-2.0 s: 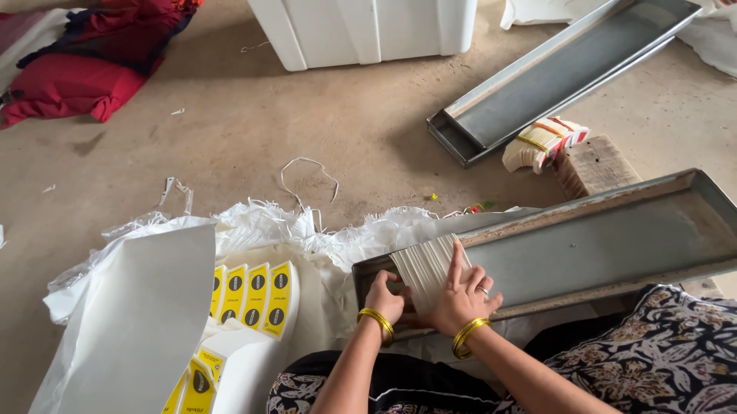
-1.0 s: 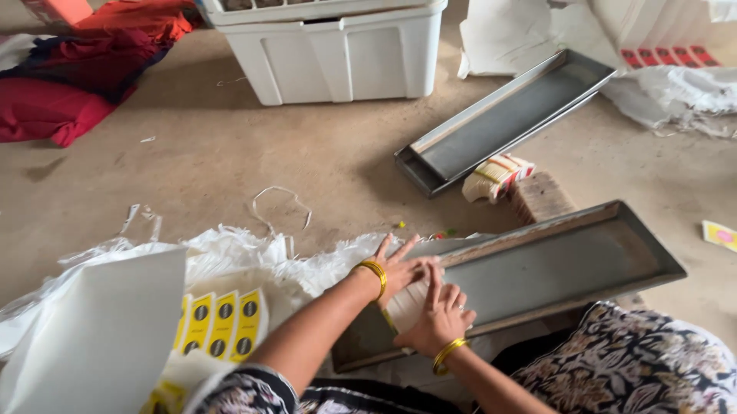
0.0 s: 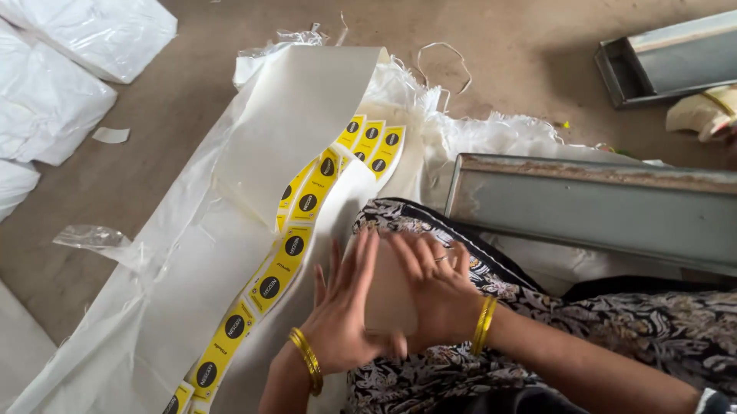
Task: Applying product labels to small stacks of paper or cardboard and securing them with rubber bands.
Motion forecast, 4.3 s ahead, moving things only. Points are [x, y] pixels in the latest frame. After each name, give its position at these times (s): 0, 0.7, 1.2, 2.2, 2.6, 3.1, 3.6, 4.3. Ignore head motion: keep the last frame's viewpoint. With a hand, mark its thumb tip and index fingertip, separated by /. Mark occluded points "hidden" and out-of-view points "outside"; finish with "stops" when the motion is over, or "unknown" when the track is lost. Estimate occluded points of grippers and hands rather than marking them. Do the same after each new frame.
thick stack of white-edged paper blanks: [389, 293] [384, 305] [395, 311] [386, 295] [418, 272] [410, 264] [399, 268] [385, 278]
left hand: [401, 327]/[371, 231] [256, 329]/[292, 255] [308, 318]/[340, 255] [375, 343]/[390, 227] [403, 325]/[391, 218] [409, 311]/[387, 215] [420, 270]/[383, 211] [357, 328]/[381, 221]
right hand: [400, 355]/[398, 233] [422, 368]/[413, 243] [424, 373]/[416, 246] [402, 354]/[393, 230] [415, 268]/[414, 204] [422, 277]/[437, 180] [407, 302]/[403, 216] [394, 321]/[401, 231]

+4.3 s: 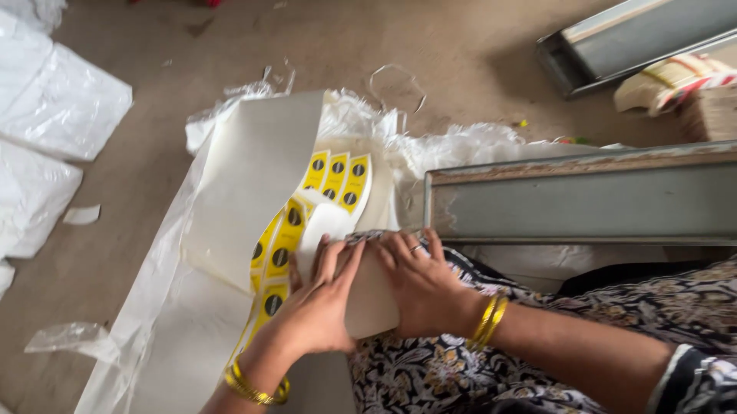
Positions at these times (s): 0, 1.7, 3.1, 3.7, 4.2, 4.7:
thick stack of white-edged paper blanks: [371, 293] [430, 181] [467, 193] [453, 213] [460, 219] [464, 200]
left hand: [351, 348]/[358, 238] [372, 193]/[389, 171] [421, 182]/[508, 200] [412, 217]/[406, 196] [423, 230]/[414, 191] [451, 253]/[456, 185]
right hand: [388, 334]/[380, 244] [445, 169]/[457, 157] [432, 224]/[511, 204] [473, 227]/[485, 202] [481, 222]/[501, 179] [469, 219]/[485, 181]

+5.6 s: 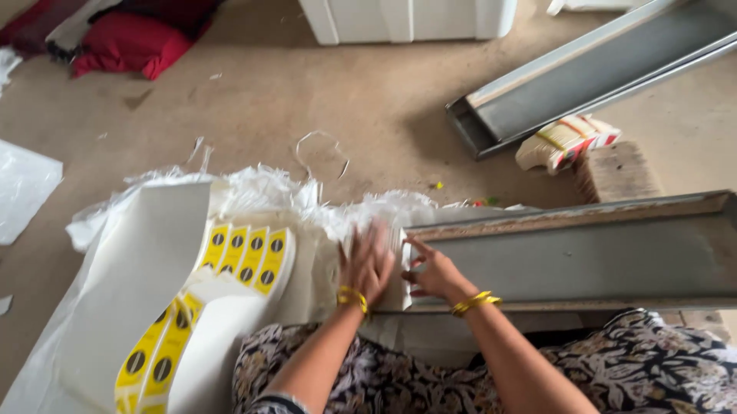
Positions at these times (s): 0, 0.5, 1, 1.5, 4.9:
large white paper sheet: [144, 270] [144, 270] [144, 270] [144, 270] [19, 365]
left hand: [391, 260]/[383, 225] [352, 237]/[337, 222] [299, 259]/[262, 226] [291, 246]/[265, 228] [105, 316]/[121, 298]
right hand: [402, 279]/[404, 240] [422, 253]/[422, 226] [358, 236]/[350, 230] [275, 213]/[274, 227] [546, 320]/[536, 302]

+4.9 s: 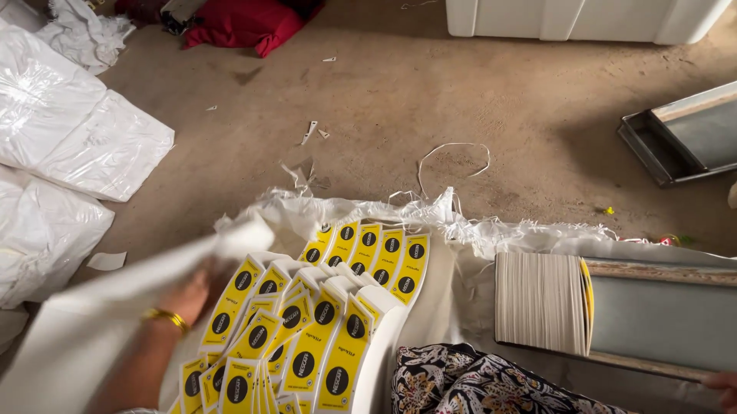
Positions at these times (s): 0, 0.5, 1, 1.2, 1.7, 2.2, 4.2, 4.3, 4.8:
large white paper sheet: [109, 322] [93, 324] [127, 331] stops
left hand: [200, 287]/[214, 270] [205, 276]/[218, 266] [335, 220]/[346, 203] [314, 209]/[314, 185] [303, 249]/[287, 230] [309, 252]/[303, 243] outside outside outside
right hand: [707, 378]/[688, 352] [483, 277]/[476, 269] [386, 223]/[399, 227] [374, 213]/[390, 221] [351, 208]/[373, 220] [341, 224]/[369, 215] outside/[463, 408] [522, 403]/[520, 374] outside

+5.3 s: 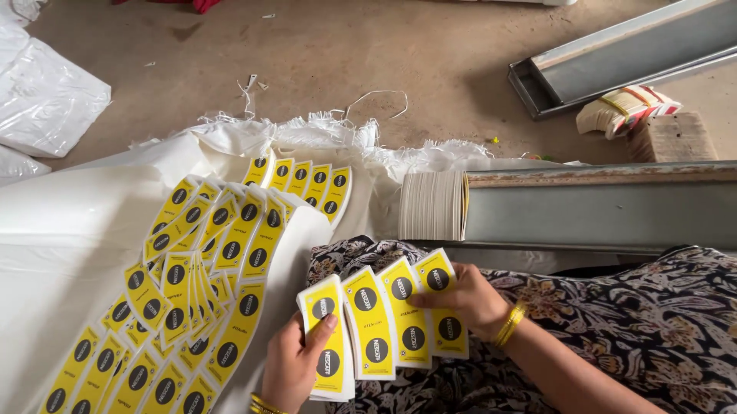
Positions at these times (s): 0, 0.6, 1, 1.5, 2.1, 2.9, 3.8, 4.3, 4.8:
fanned bunch of yellow printed blanks: [405, 316] [410, 330] [406, 330] [431, 288] stops
thin stack of yellow printed blanks: [326, 338] [334, 350] [234, 363] [688, 271] outside outside [474, 199] [466, 203] [467, 199]
left hand: [332, 317]/[328, 318] [337, 335]/[330, 324] [244, 356]/[247, 336] [662, 270]/[661, 254] [688, 279]/[681, 244] outside [438, 176]/[440, 147] [457, 230]/[462, 178] [466, 232]/[463, 177]
right hand: [414, 301]/[414, 288] [419, 308]/[413, 298] [418, 310]/[421, 303] [709, 328]/[723, 283] outside outside [477, 204]/[488, 197] [461, 201]/[470, 184] [461, 206]/[469, 183]

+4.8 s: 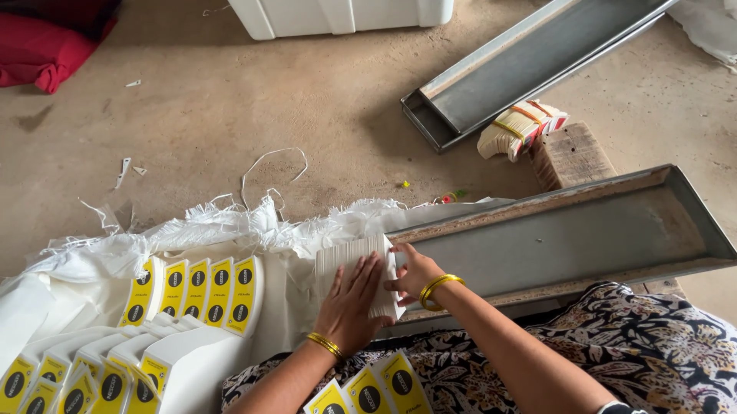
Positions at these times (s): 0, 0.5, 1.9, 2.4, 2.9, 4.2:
fanned bunch of yellow printed blanks: [371, 391] [371, 391] outside outside outside outside
left hand: [395, 322]/[378, 260] [250, 340]/[251, 351] outside outside outside outside
right hand: [385, 288]/[390, 253] [401, 335]/[418, 340] outside outside outside outside

